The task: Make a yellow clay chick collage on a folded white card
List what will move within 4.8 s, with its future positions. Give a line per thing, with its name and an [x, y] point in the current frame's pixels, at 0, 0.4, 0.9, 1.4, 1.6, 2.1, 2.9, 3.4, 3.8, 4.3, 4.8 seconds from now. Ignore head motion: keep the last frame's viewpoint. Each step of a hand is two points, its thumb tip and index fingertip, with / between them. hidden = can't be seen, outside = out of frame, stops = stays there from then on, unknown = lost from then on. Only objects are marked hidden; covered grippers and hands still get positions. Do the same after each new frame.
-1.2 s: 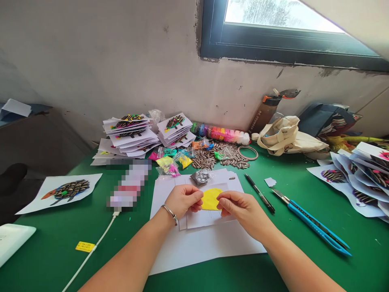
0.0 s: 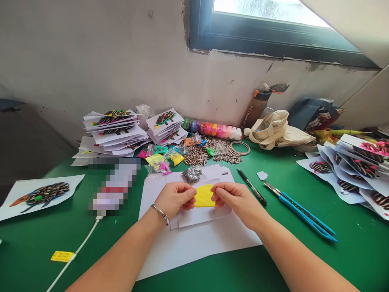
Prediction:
right hand: [215, 189]/[213, 194] [215, 196]/[212, 195] [217, 190]/[219, 201] [215, 196]/[214, 201] [215, 199]/[213, 202] [216, 200]/[219, 207] [215, 206]/[212, 205] [217, 207]/[211, 207] [218, 210]/[212, 212] [218, 211]/[211, 213] [218, 214]/[208, 216]

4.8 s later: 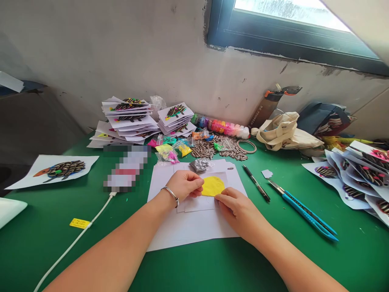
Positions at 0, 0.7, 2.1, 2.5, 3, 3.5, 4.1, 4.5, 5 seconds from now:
left hand: [208, 180]/[203, 184] [207, 181]/[203, 183] [207, 181]/[203, 183] [208, 180]/[203, 183] [214, 179]/[209, 181] [214, 178]/[216, 179] [216, 180]/[217, 188] [214, 180]/[212, 189] [212, 172]/[210, 186]
right hand: [222, 202]/[212, 203] [230, 208]/[216, 208] [231, 205]/[216, 205] [230, 209]/[218, 210] [227, 194]/[218, 189] [207, 190]/[206, 190] [213, 187]/[205, 186] [214, 187]/[207, 185] [217, 183]/[216, 187]

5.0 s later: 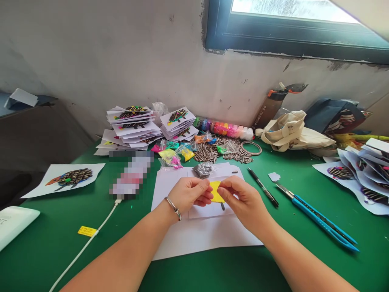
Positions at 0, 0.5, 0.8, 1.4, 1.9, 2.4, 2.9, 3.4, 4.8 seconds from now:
left hand: [215, 178]/[214, 192] [209, 175]/[206, 184] [210, 175]/[206, 185] [209, 175]/[206, 184] [209, 175]/[206, 184] [210, 177]/[206, 185] [210, 178]/[206, 186] [210, 179]/[206, 186] [206, 178]/[205, 185]
right hand: [221, 189]/[221, 193] [223, 191]/[221, 191] [220, 193]/[216, 189] [217, 196]/[214, 198] [216, 196]/[215, 200] [220, 199]/[212, 202] [218, 201]/[211, 205] [216, 202]/[212, 209] [221, 209]/[209, 210]

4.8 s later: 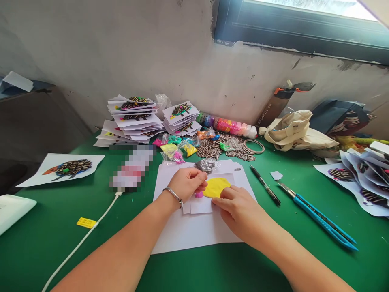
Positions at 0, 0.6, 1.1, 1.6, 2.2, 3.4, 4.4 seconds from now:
right hand: [224, 205]/[211, 206] [225, 202]/[211, 202] [227, 201]/[213, 202] [228, 207]/[218, 213] [231, 206]/[220, 212] [249, 201]/[229, 203] [245, 204]/[231, 210]

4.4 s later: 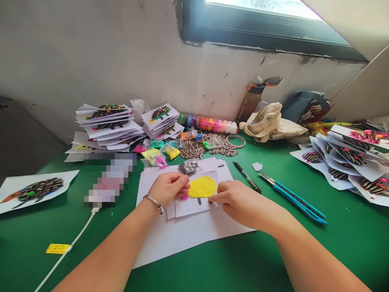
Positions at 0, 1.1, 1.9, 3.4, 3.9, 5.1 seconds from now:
right hand: [227, 201]/[215, 209] [215, 202]/[216, 205] [214, 202]/[217, 207] [214, 202]/[220, 204] [214, 202]/[218, 206] [224, 202]/[214, 212]

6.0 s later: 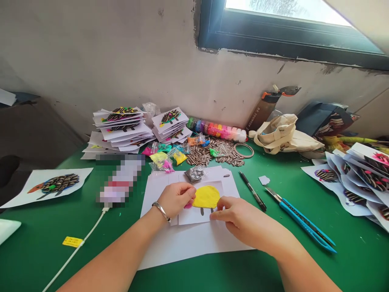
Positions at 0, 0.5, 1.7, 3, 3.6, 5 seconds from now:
left hand: [198, 189]/[196, 197] [196, 189]/[196, 195] [197, 190]/[197, 195] [189, 177]/[189, 182] [191, 178]/[190, 184] [183, 175]/[187, 176]
right hand: [230, 219]/[212, 222] [234, 225]/[215, 220] [216, 231]/[210, 213] [187, 226]/[187, 204] [188, 223]/[185, 207] [206, 169]/[201, 165]

